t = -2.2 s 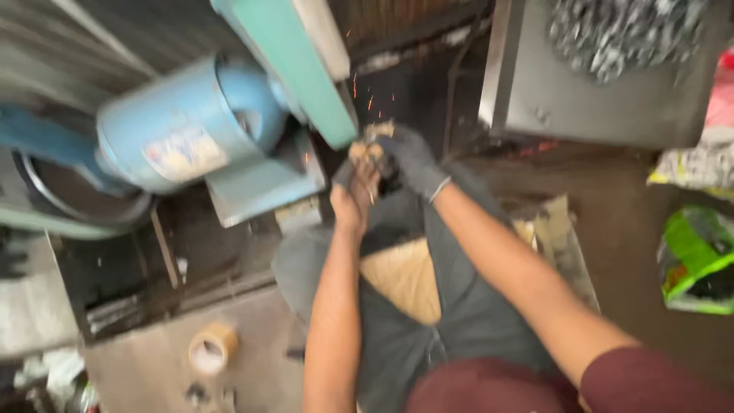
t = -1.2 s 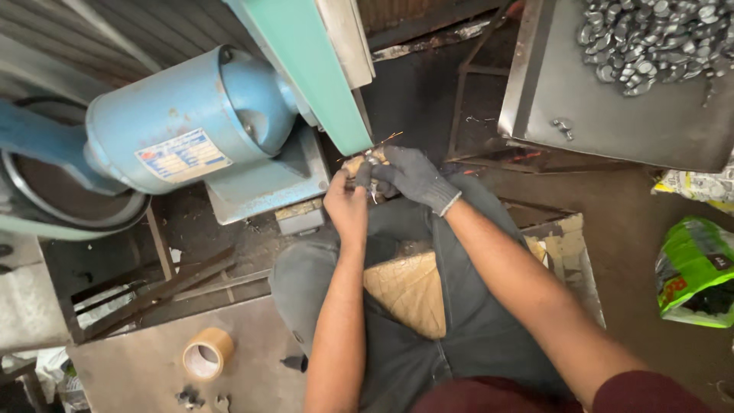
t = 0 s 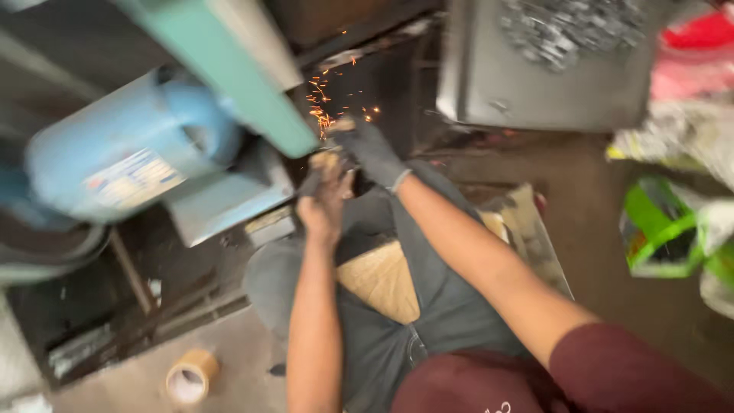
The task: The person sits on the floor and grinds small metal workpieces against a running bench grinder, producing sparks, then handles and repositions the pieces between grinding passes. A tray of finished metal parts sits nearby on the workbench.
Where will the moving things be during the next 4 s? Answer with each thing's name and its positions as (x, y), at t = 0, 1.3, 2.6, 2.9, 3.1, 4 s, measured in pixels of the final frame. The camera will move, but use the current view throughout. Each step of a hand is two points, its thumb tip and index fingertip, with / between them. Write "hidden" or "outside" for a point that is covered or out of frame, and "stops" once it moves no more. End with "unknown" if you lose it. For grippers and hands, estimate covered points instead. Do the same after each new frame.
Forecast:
small metal workpiece: (373, 171) hidden hidden hidden (349, 140) (333, 158)
left hand: (310, 176)/(321, 157) (355, 186)/(338, 160) (325, 185)/(327, 177) (334, 164)/(341, 146) (338, 159)/(330, 140) (325, 179)/(315, 169)
right hand: (335, 136)/(329, 133) (366, 195)/(356, 187) (347, 169)/(339, 164) (351, 132)/(341, 138) (352, 146)/(345, 141) (336, 168)/(332, 163)

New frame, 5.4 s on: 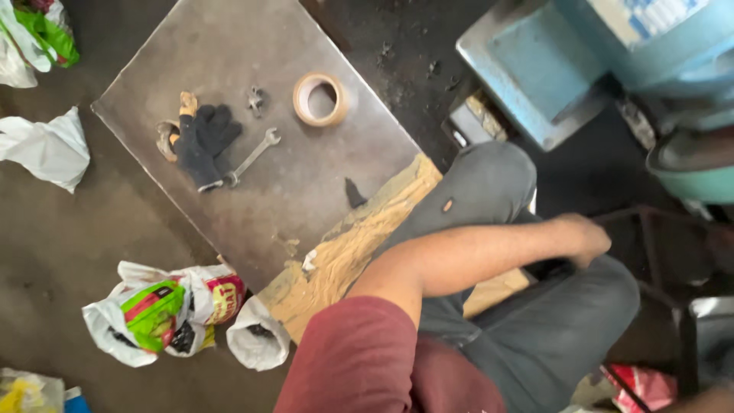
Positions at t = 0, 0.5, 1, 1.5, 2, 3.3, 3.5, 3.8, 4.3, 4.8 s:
dark work glove with taped fingertips: (204, 143) (204, 143) (204, 143) (273, 139) (438, 232) (295, 179) stops
left hand: (584, 262)/(594, 256) (606, 225)/(635, 210) (213, 128)/(162, 116) (255, 140)/(228, 103) (425, 229)/(441, 190) outside outside outside outside outside
right hand: (711, 335)/(717, 339) outside outside (693, 288)/(718, 290) (454, 259)/(469, 239) (380, 116)/(388, 109) (380, 118)/(391, 107) (378, 115)/(390, 103) (372, 111)/(385, 99) (374, 116)/(387, 114)

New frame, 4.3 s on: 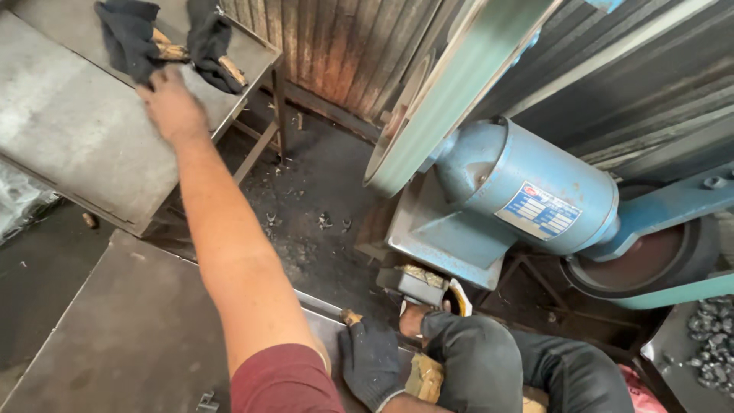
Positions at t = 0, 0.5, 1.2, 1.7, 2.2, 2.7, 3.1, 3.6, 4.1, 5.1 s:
blue-grey work glove with taped fingertips: (132, 40) (144, 268) outside outside outside outside outside outside outside outside
left hand: (187, 91)/(169, 57) (87, 283)/(73, 266) outside (399, 386)/(418, 386) (402, 378)/(413, 372) (420, 382)/(423, 367) (432, 411)/(439, 378) outside/(469, 378) outside/(530, 412) outside
right hand: (338, 335)/(342, 313) (330, 328)/(338, 316) outside outside outside outside outside outside outside outside

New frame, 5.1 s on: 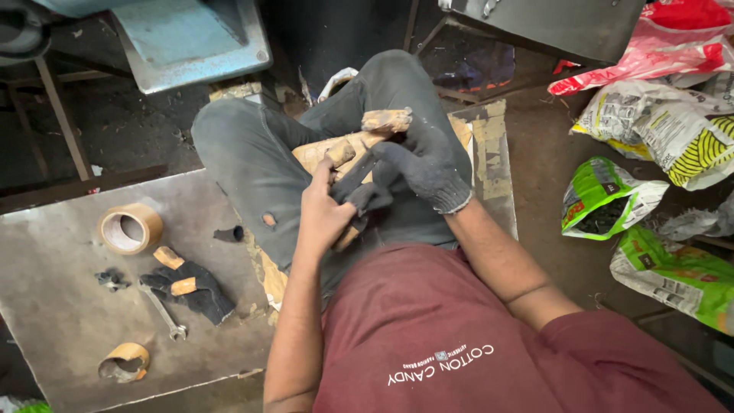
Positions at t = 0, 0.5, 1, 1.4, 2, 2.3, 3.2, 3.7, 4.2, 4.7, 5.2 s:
blue-grey work glove with taped fingertips: (359, 195) (315, 96) (298, 38) (299, 35) (290, 41) (289, 41) (120, 202) (185, 286) (203, 291) stops
dark fabric glove fingertip: hidden hidden hidden hidden hidden hidden outside (330, 124) hidden hidden hidden
tan tape finger guard: hidden hidden hidden hidden hidden hidden hidden hidden (283, 159) (265, 179) (265, 195)
left hand: (361, 193)/(340, 155) (318, 114)/(300, 103) (301, 30)/(286, 41) (294, 20)/(284, 40) (282, 24)/(278, 46) (277, 24)/(274, 49) (107, 178)/(110, 180) (169, 281)/(131, 277) (303, 190)/(281, 154) (283, 223)/(273, 180) (317, 233)/(283, 192)
right hand: (379, 148)/(373, 123) (366, 32)/(368, 2) outside outside outside outside outside (338, 121)/(325, 112) (333, 165)/(324, 159) (325, 149)/(308, 145) (276, 179)/(252, 157)

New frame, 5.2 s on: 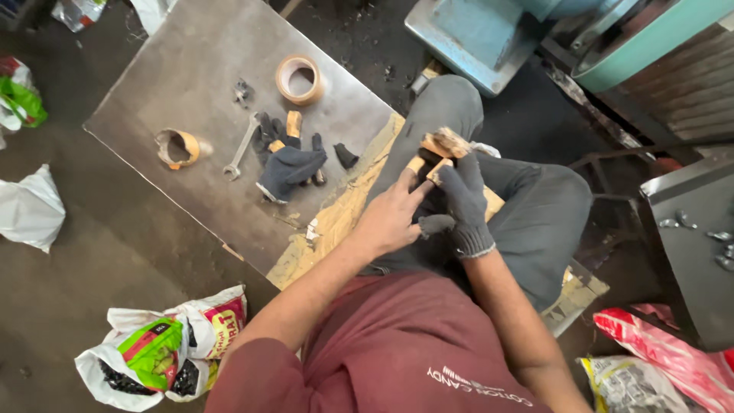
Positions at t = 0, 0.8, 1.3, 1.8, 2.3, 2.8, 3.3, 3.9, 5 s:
tan tape finger guard: (415, 165) (376, 169) (356, 171) stops
left hand: (419, 225)/(434, 178) (331, 208)/(337, 191) (425, 235)/(445, 220) (441, 208)/(439, 205) (475, 199)/(474, 190) (470, 198)/(481, 193) (481, 204)/(491, 190) (458, 189)/(473, 181) (500, 204)/(508, 190)
right hand: (446, 166)/(446, 137) (345, 176)/(344, 163) (525, 182)/(520, 162) (535, 195)/(524, 179) (604, 243)/(568, 189) (517, 206)/(520, 183) (500, 198)/(513, 186) (504, 195)/(515, 182) (514, 197)/(530, 178)

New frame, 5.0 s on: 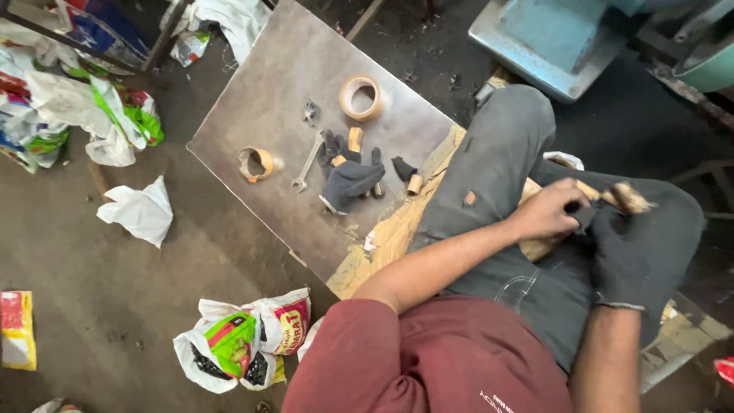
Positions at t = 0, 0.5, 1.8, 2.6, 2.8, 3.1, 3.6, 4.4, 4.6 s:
left hand: (579, 221)/(588, 205) (582, 221)/(591, 205) (577, 216)/(594, 208) (567, 224)/(577, 217) (553, 232)/(565, 219) (562, 241)/(557, 230) (565, 216)/(563, 205) (557, 225)/(558, 213) (551, 219)/(548, 213)
right hand: (595, 214)/(616, 193) (585, 214)/(612, 183) (583, 208)/(603, 180) (595, 203)/(601, 186) (597, 211)/(602, 191) (591, 212)/(587, 205) (578, 216)/(596, 194) (590, 202)/(610, 187) (580, 200)/(592, 182)

